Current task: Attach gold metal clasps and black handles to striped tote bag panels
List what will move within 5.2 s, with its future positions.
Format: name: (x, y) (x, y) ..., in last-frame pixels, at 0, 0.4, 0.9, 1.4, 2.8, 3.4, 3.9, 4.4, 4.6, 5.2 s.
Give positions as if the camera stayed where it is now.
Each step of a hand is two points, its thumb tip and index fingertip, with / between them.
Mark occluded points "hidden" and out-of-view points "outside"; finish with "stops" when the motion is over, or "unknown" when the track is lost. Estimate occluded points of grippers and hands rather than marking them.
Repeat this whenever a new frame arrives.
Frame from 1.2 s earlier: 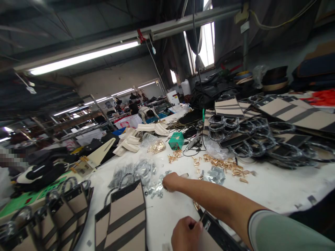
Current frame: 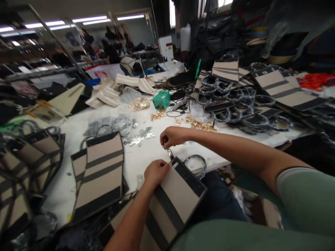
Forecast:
beige and black striped bag panel: (160, 213) (159, 219) (160, 211) (155, 206) (152, 214) (152, 213) (152, 215) (153, 216) (153, 212) (155, 211)
small square silver backing plate: (163, 146) (186, 168) (184, 173) (185, 173) (185, 176) (187, 175) (186, 176) stops
left hand: (169, 165)/(169, 168) (171, 165)/(169, 168) (167, 167)/(167, 166) (184, 191)/(186, 179) (182, 184)/(187, 180) (188, 184)/(185, 174) (188, 184)/(184, 173) (188, 181)/(187, 177) stops
right hand: (167, 151)/(164, 149) (189, 176)/(186, 173) (187, 176)/(183, 173) (189, 177)/(182, 174) (191, 176)/(185, 175) (188, 173)/(186, 173) (187, 176)/(186, 177) (188, 175)/(187, 176) (185, 165)/(186, 167) (193, 143)/(194, 151)

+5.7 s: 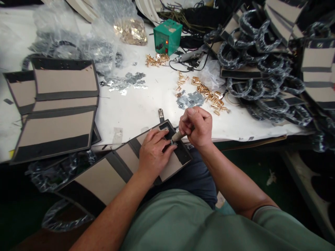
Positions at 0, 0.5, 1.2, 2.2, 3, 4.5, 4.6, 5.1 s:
beige and black striped bag panel: (127, 165) (126, 165) (127, 167) (136, 173) (134, 171) hidden (248, 243) (190, 168)
metal hand tool with dark handle: (181, 135) (183, 131) (176, 137) (180, 135) (175, 142) hidden hidden (160, 123)
small square silver backing plate: (173, 143) (173, 142) hidden (174, 144) (173, 145) hidden (183, 234) (154, 157)
left hand: (175, 145)/(173, 144) (175, 145)/(173, 145) (171, 143)/(172, 140) (171, 136)/(160, 124) (169, 135)/(161, 123) outside/(149, 232) (165, 230)/(163, 212) (154, 167)/(157, 161)
right hand: (189, 109)/(187, 124) (199, 98)/(196, 114) (159, 133)/(172, 145) (168, 125)/(175, 139) (169, 128)/(176, 143) unknown

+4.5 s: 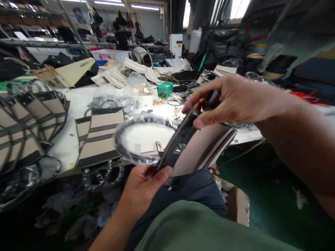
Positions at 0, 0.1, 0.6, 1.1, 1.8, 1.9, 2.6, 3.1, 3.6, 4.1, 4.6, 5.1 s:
beige and black striped bag panel: (205, 148) (206, 159) (189, 160) (189, 156) (189, 150) (188, 150) (187, 158) (189, 151) (194, 158) stops
metal hand tool with dark handle: (209, 100) (191, 129) (166, 134) (173, 124) (168, 138) (164, 137) (164, 134) (165, 139) (172, 140) (171, 139) (174, 138) hidden
small square silver backing plate: (180, 149) (181, 165) (164, 157) (164, 151) stops
left hand: (169, 169)/(166, 167) (174, 178)/(173, 177) (165, 162)/(167, 162) (165, 152)/(166, 154) (165, 151)/(165, 154) (164, 151)/(165, 154) (164, 153)/(166, 155) (164, 152)/(165, 154) (165, 154)/(166, 156) (164, 152)/(164, 141) (165, 147)/(165, 141) (161, 140)/(163, 138)
right hand: (196, 125)/(188, 113) (187, 147)/(182, 137) (165, 144)/(162, 140) (163, 127)/(166, 129) (160, 135)/(167, 142) (155, 136)/(163, 143) (154, 132)/(164, 140) (158, 137)/(165, 145) (169, 142)/(169, 140) (168, 141)/(168, 140) (172, 141)/(170, 139) (170, 137)/(169, 137)

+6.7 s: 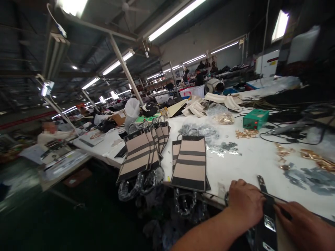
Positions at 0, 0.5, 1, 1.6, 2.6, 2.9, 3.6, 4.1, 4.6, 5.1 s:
beige and black striped bag panel: (304, 234) (306, 234) outside outside outside outside outside outside outside outside
metal hand tool with dark handle: hidden hidden hidden hidden hidden outside outside outside outside (325, 217)
small square silver backing plate: (269, 223) (268, 225) (269, 220) (269, 215) hidden hidden hidden hidden (270, 217) (269, 217)
small oblong silver backing plate: hidden hidden hidden hidden hidden (323, 165) (280, 186) (270, 193) (271, 194) (269, 191)
left hand: (266, 201)/(264, 204) (269, 215)/(265, 199) (272, 217)/(267, 198) (265, 204)/(268, 194) (264, 204)/(266, 193) (266, 205)/(267, 193) (266, 206)/(267, 193) (266, 206)/(266, 190) (269, 201)/(270, 194) (268, 194)/(272, 196)

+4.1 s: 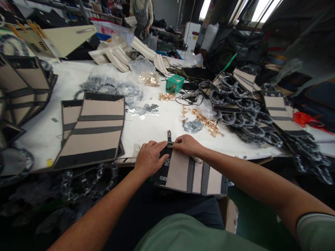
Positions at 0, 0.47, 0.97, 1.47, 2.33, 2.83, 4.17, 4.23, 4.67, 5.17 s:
metal hand tool with dark handle: (195, 158) (196, 158) (192, 150) (183, 141) (180, 136) (182, 135) (168, 131) (170, 133) (177, 134) (177, 135)
left hand: (167, 155)/(169, 143) (169, 151)/(170, 145) (169, 146)/(171, 146) (168, 145)/(171, 146) (166, 140)/(165, 142) (170, 144)/(163, 146) unknown
right hand: (174, 147)/(175, 149) (173, 148)/(175, 149) (174, 136)/(177, 140) (192, 125)/(192, 137) (172, 132)/(177, 144) (177, 126)/(180, 138) (158, 127)/(166, 137) (161, 126)/(170, 137) (169, 127)/(176, 138) (167, 130)/(174, 141)

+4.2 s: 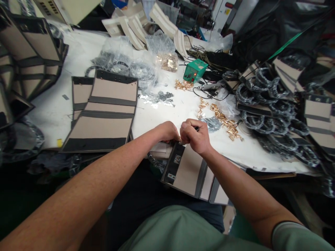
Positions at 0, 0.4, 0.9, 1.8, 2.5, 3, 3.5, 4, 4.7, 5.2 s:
beige and black striped bag panel: (205, 174) (207, 176) (209, 177) (283, 222) hidden outside outside stops
beige and black striped bag panel: (108, 108) (108, 108) (108, 108) (108, 108) (108, 108) (108, 108) (108, 108) (108, 113) (95, 108) outside
metal hand tool with dark handle: (191, 132) (200, 136) (198, 136) outside (190, 172) (196, 164) (200, 159) (198, 149) (199, 151) (236, 158)
small square silver backing plate: (177, 160) (177, 160) (177, 160) (226, 133) hidden hidden hidden hidden hidden hidden
small oblong silver backing plate: hidden (183, 145) (182, 144) (280, 118) hidden hidden hidden hidden hidden hidden
left hand: (182, 142)/(176, 141) (181, 140)/(177, 141) (182, 140)/(176, 140) (202, 218)/(172, 162) unknown
right hand: (181, 123)/(189, 137) (192, 126)/(196, 140) (188, 129)/(193, 142) (316, 193)/(281, 172) (171, 150)/(163, 155) unknown

